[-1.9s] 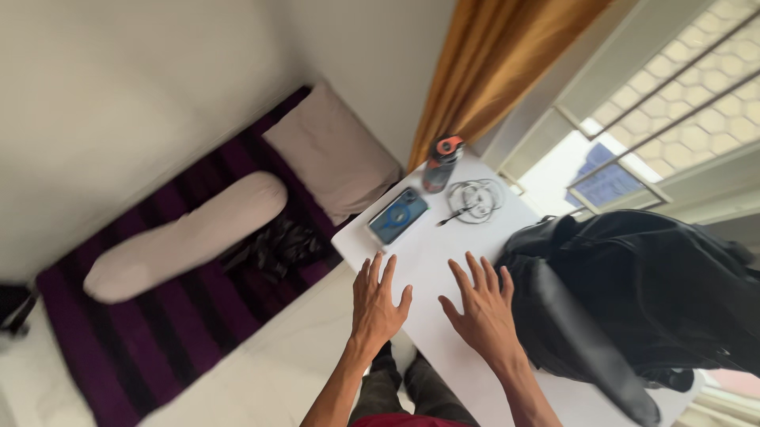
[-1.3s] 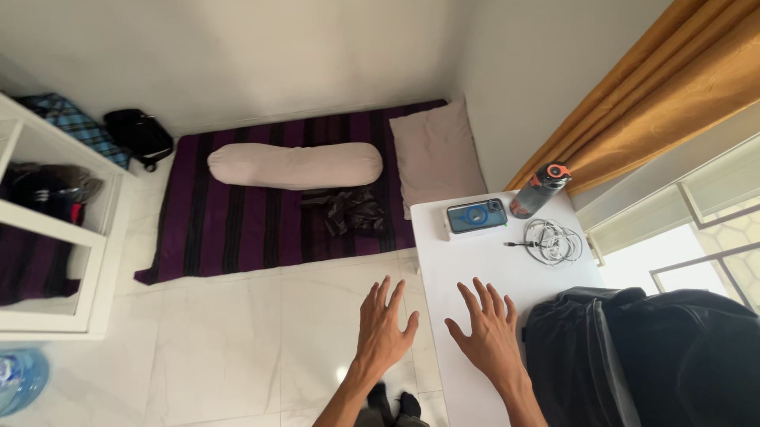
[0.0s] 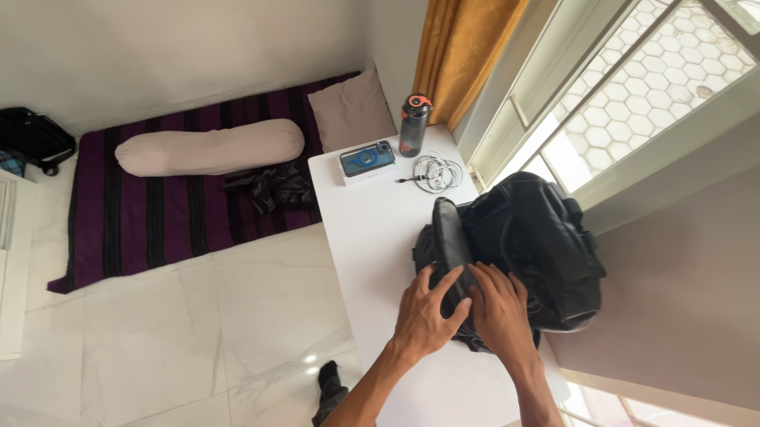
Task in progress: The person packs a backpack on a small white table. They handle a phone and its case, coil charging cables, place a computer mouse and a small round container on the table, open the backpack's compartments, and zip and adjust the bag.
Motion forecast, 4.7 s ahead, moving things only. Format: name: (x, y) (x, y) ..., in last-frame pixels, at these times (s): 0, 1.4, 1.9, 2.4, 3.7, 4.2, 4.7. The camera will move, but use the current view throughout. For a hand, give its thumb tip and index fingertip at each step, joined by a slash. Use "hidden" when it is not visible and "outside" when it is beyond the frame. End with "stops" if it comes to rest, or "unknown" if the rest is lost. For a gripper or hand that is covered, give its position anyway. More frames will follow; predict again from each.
small black round-capped container: hidden hidden hidden hidden (466, 255) (472, 273) (494, 301)
left hand: (470, 303)/(457, 267) (475, 301)/(472, 275) (453, 302)/(446, 275) (456, 298)/(453, 267) (459, 296)/(456, 241) (469, 287)/(470, 255) (494, 316)/(492, 285)
right hand: (474, 291)/(473, 267) (485, 303)/(483, 278) (490, 303)/(498, 282) (472, 267)/(470, 241) (462, 268)/(475, 246) (461, 284)/(487, 259) (476, 310)/(509, 292)

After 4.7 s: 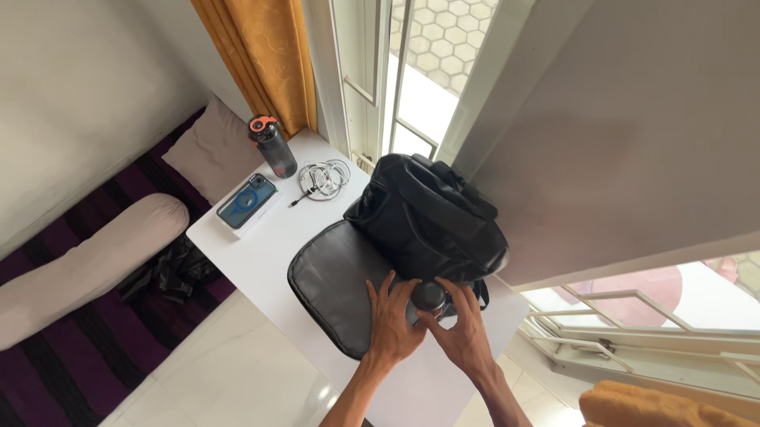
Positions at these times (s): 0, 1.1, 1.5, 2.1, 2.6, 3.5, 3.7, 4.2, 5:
small black round-capped container: (430, 299) (296, 283) (271, 272) (266, 263) (231, 234) (195, 216) (199, 217) (197, 220) (198, 214)
left hand: (438, 313)/(420, 283) (302, 306)/(292, 270) (271, 294)/(267, 260) (268, 287)/(258, 244) (233, 254)/(225, 221) (199, 227)/(190, 203) (203, 227)/(193, 203) (206, 233)/(190, 201) (211, 223)/(206, 189)
right hand: (418, 318)/(438, 281) (284, 306)/(307, 267) (261, 299)/(277, 257) (258, 288)/(269, 248) (224, 254)/(233, 217) (212, 249)/(232, 215) (212, 250)/(234, 215) (210, 253)/(235, 219) (218, 245)/(239, 207)

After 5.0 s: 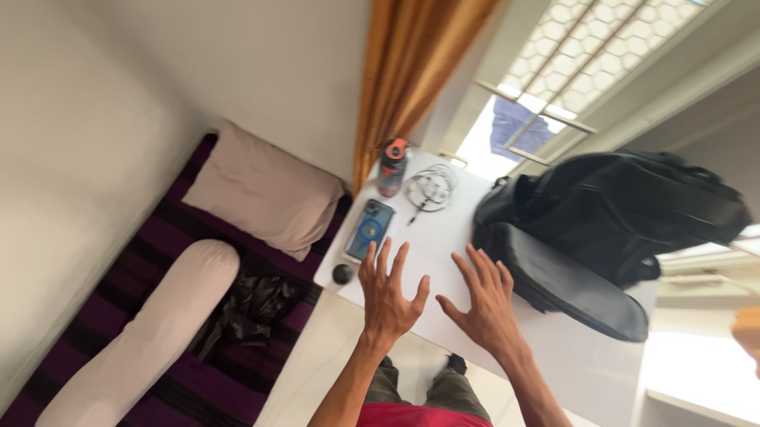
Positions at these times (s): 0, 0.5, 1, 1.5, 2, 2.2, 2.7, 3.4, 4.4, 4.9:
black backpack: (600, 231) (600, 231) (575, 226) (559, 228) (542, 238) (551, 235) (572, 229) (594, 229) (604, 235) (604, 235)
black adapter with short cable: hidden hidden hidden hidden hidden hidden (595, 239) (584, 260) (586, 271) (465, 269)
left hand: (426, 281)/(405, 246) (547, 290)/(529, 260) (575, 285)/(558, 255) (567, 250)/(549, 236) (538, 243)/(534, 243) (551, 239)/(548, 236) (597, 244)/(595, 240) (595, 259)/(594, 251) (603, 289)/(538, 225) (471, 282)/(462, 258)
right hand: (440, 301)/(455, 255) (553, 299)/(574, 263) (581, 310)/(592, 267) (584, 302)/(594, 259) (578, 303)/(590, 262) (580, 303)/(591, 261) (600, 289)/(606, 258) (589, 279)/(582, 265) (598, 257)/(593, 247) (487, 264)/(485, 257)

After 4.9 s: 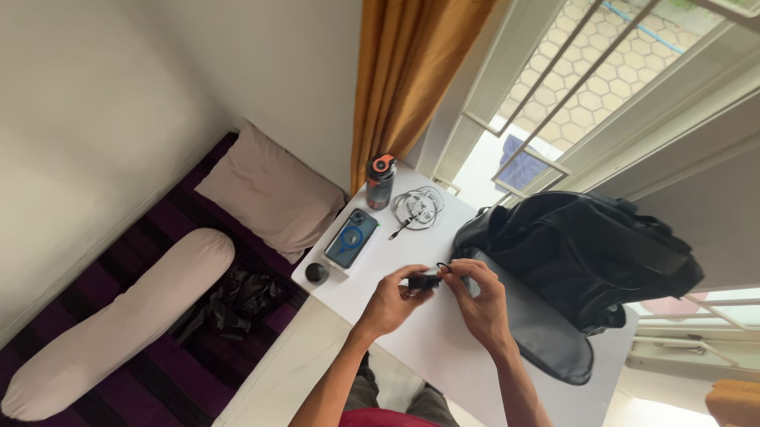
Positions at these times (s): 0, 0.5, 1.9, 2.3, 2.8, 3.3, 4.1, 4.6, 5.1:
black adapter with short cable: (424, 280) (391, 280) (426, 219) (421, 211) (420, 215) (429, 206) stops
left hand: (430, 294)/(427, 271) (382, 273)/(390, 259) (432, 227)/(419, 208) (422, 223)/(414, 201) (422, 230)/(416, 208) (432, 229)/(426, 203) (510, 286)/(496, 262) (532, 322)/(520, 288) (518, 340)/(531, 293)
right hand: (444, 278)/(443, 271) (405, 307)/(404, 298) (449, 254)/(464, 210) (428, 239)/(446, 199) (430, 241)/(449, 204) (432, 246)/(452, 206) (509, 310)/(533, 271) (542, 350)/(562, 312) (565, 327)/(565, 304)

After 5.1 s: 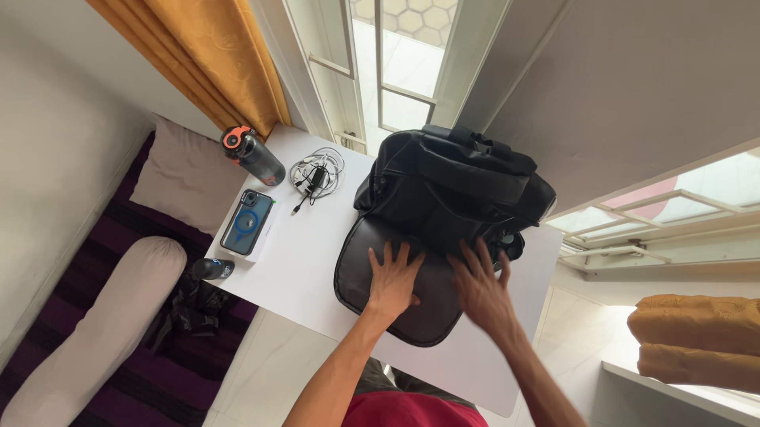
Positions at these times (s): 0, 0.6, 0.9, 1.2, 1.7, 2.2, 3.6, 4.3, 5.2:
black backpack: (445, 216) (441, 227) (440, 227) (436, 224) (434, 224) (432, 226) (431, 223) (449, 227) (449, 227)
white charger with cable: hidden hidden hidden hidden hidden hidden (440, 260) (417, 269) (304, 249)
left hand: (415, 303)/(421, 252) (424, 312)/(410, 269) (438, 268)/(435, 258) (457, 270)/(447, 264) (459, 275)/(448, 259) (450, 260)/(442, 260) (436, 257)/(434, 260) (399, 264)/(397, 261) (276, 280)/(271, 247)
right hand: (456, 281)/(453, 257) (462, 265)/(465, 244) (466, 272)/(466, 248) (469, 275)/(469, 253) (469, 278)/(469, 254) (467, 275)/(470, 251) (455, 278)/(460, 250) (426, 297)/(430, 245) (303, 263)/(314, 240)

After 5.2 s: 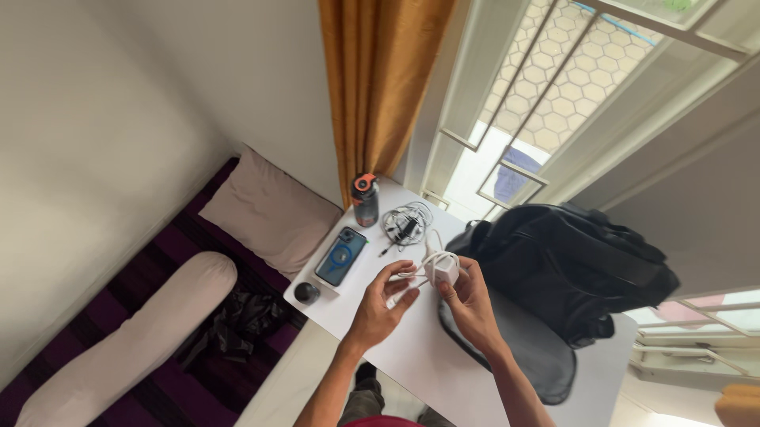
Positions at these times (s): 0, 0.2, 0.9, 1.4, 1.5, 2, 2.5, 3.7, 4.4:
white charger with cable: (442, 269) (419, 264) (391, 269) (407, 267) (408, 268) (392, 275) (404, 272) (374, 280) (375, 284)
left hand: (419, 291)/(412, 262) (395, 287)/(390, 257) (348, 281)/(354, 275) (358, 300)/(366, 298) (356, 301)/(364, 299) (357, 291)/(362, 288) (348, 264)/(345, 249) (360, 274)/(359, 265) (351, 274)/(355, 264)
right hand: (439, 282)/(444, 264) (420, 278)/(423, 264) (384, 282)/(390, 260) (402, 277)/(413, 254) (405, 278)/(416, 255) (388, 285)/(406, 255) (404, 281)/(415, 260) (376, 288)/(382, 262) (374, 293)/(380, 267)

